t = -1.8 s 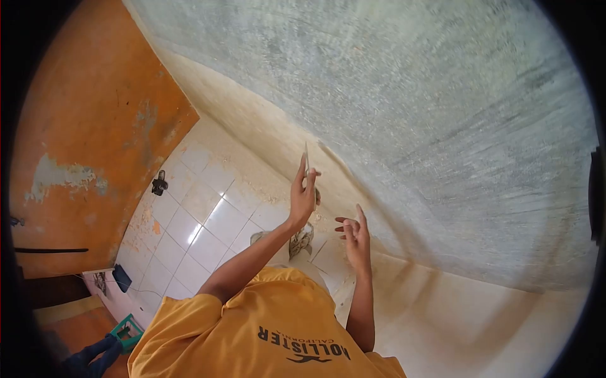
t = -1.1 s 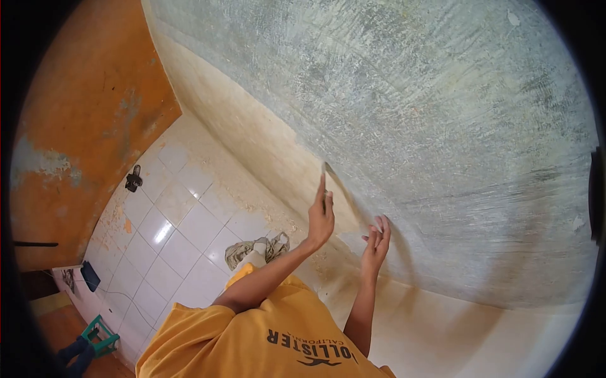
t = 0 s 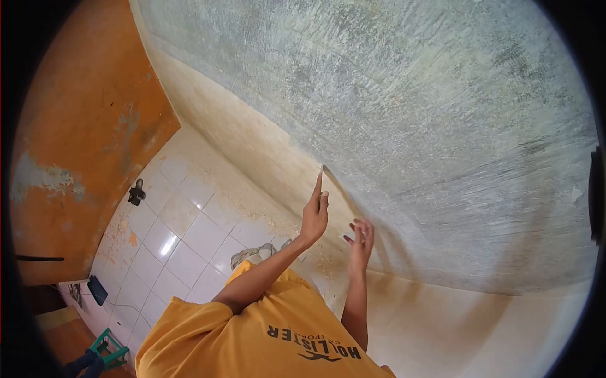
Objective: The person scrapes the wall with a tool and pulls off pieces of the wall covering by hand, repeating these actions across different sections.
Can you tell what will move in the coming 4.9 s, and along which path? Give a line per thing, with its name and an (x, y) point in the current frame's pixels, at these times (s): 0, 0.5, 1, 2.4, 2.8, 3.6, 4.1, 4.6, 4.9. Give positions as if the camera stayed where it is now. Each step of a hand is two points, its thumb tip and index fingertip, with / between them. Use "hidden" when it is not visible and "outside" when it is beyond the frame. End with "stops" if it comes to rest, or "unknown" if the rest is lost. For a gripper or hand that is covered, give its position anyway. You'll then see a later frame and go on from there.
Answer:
putty knife with green handle: (321, 186) (327, 225) (340, 220) (310, 225) (280, 223) (308, 199) (298, 159) stops
left hand: (328, 192)/(319, 172) (319, 219)/(309, 199) (299, 223)/(290, 207) (221, 224)/(225, 215) (183, 189)/(191, 183) (242, 128)/(251, 106) (258, 123)/(266, 91) (263, 133)/(275, 102) (266, 136)/(275, 102)
right hand: (359, 225)/(361, 218) (323, 232)/(324, 225) (335, 228)/(336, 225) (307, 231)/(310, 223) (275, 229)/(285, 218) (301, 200)/(314, 196) (295, 160)/(302, 160) (299, 165)/(295, 164) (293, 162)/(288, 161)

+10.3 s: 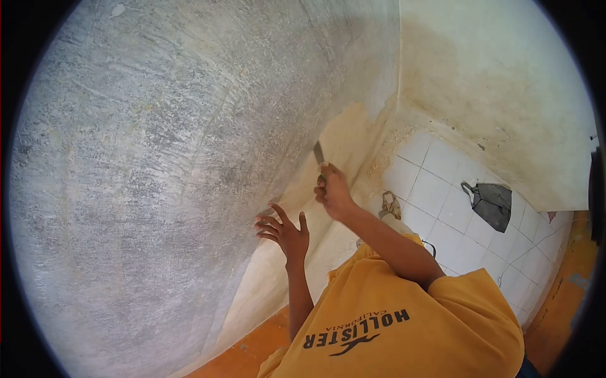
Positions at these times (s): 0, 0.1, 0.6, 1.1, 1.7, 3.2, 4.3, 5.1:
putty knife with green handle: (322, 164) (324, 165) (322, 165) (316, 172) (318, 174) (317, 178) (323, 176) (357, 161)
right hand: (323, 164)/(322, 169) (323, 165)/(322, 170) (324, 165)/(325, 172) (319, 170)/(320, 177) (318, 174)/(319, 181) (317, 178)/(317, 185) (323, 172)/(322, 179) (352, 165)/(345, 157)

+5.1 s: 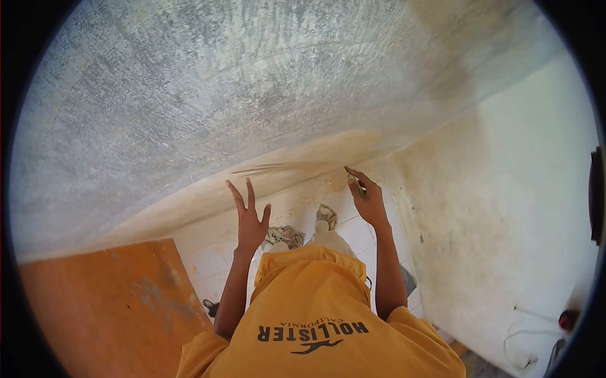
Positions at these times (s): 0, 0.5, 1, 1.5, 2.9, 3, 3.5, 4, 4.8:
putty knife with green handle: (357, 181) (358, 148) (368, 144) (350, 149) (356, 146) (354, 147) (356, 145) (345, 152) (356, 144)
left hand: (269, 205)/(247, 178) (311, 170)/(283, 147) (314, 168)/(286, 144) (317, 166)/(286, 142) (314, 165)/(288, 145) (315, 164)/(287, 145) (314, 166)/(285, 145) stops
right hand: (351, 182)/(349, 169) (363, 157)/(358, 147) (374, 152)/(368, 142) (357, 153)/(349, 145) (364, 155)/(356, 145) (360, 156)/(352, 145) (363, 155)/(354, 145) (354, 160)/(345, 150) (360, 155)/(351, 144)

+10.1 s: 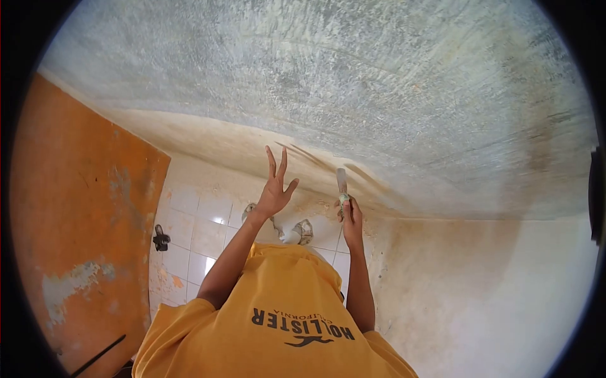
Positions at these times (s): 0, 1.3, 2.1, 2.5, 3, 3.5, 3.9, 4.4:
putty knife with green handle: (343, 195) (338, 185) (334, 182) (321, 178) (314, 201) (315, 181) (348, 185) (358, 181)
left hand: (297, 181)/(284, 147) (294, 169)/(283, 137) (295, 170)/(284, 137) (291, 182)/(285, 161) (312, 197)/(315, 196) (321, 183)/(318, 171) (354, 193)/(338, 175) (363, 187)/(352, 172)
right hand: (346, 200)/(340, 194) (337, 187)/(335, 192) (332, 182)/(332, 185) (325, 186)/(315, 184) (310, 216)/(331, 200) (355, 220)/(362, 211) (401, 196)/(402, 181) (410, 196)/(406, 183)

